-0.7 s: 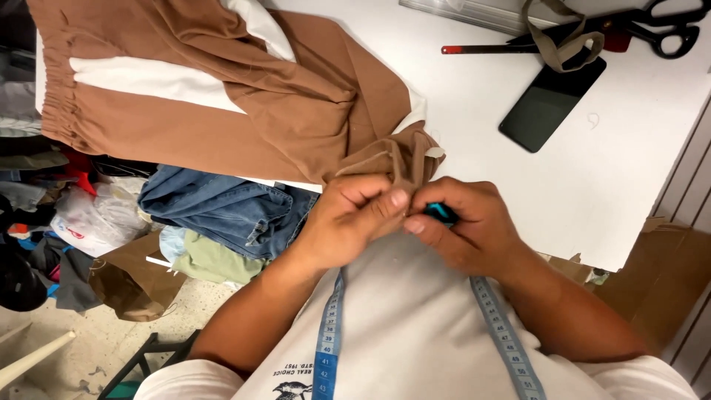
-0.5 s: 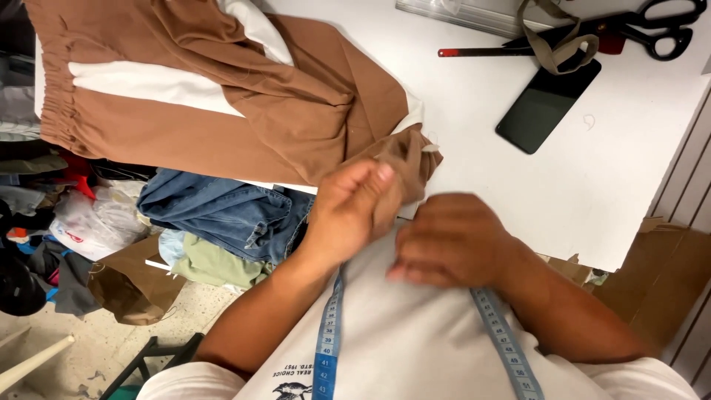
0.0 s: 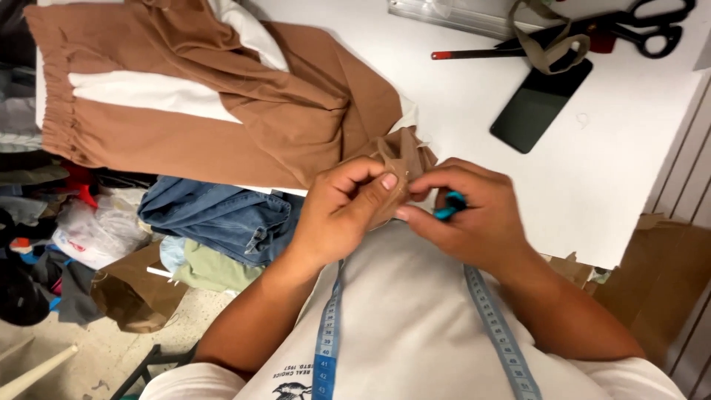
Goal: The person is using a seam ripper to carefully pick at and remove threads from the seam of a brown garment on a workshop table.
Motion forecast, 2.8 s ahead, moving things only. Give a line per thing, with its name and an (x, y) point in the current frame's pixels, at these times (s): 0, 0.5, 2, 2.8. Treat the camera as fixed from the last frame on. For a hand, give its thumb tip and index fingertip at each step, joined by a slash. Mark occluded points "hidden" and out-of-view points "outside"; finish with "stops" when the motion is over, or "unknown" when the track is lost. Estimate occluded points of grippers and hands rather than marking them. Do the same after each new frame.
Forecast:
teal thread snips: (449, 206) (445, 213) (460, 123) (460, 123)
left hand: (392, 177)/(394, 192) (403, 192)/(397, 206) (374, 170)/(364, 201) (390, 178)/(363, 213)
right hand: (397, 209)/(413, 193) (424, 190)/(424, 194) (430, 191)/(429, 199) (420, 204)/(421, 206)

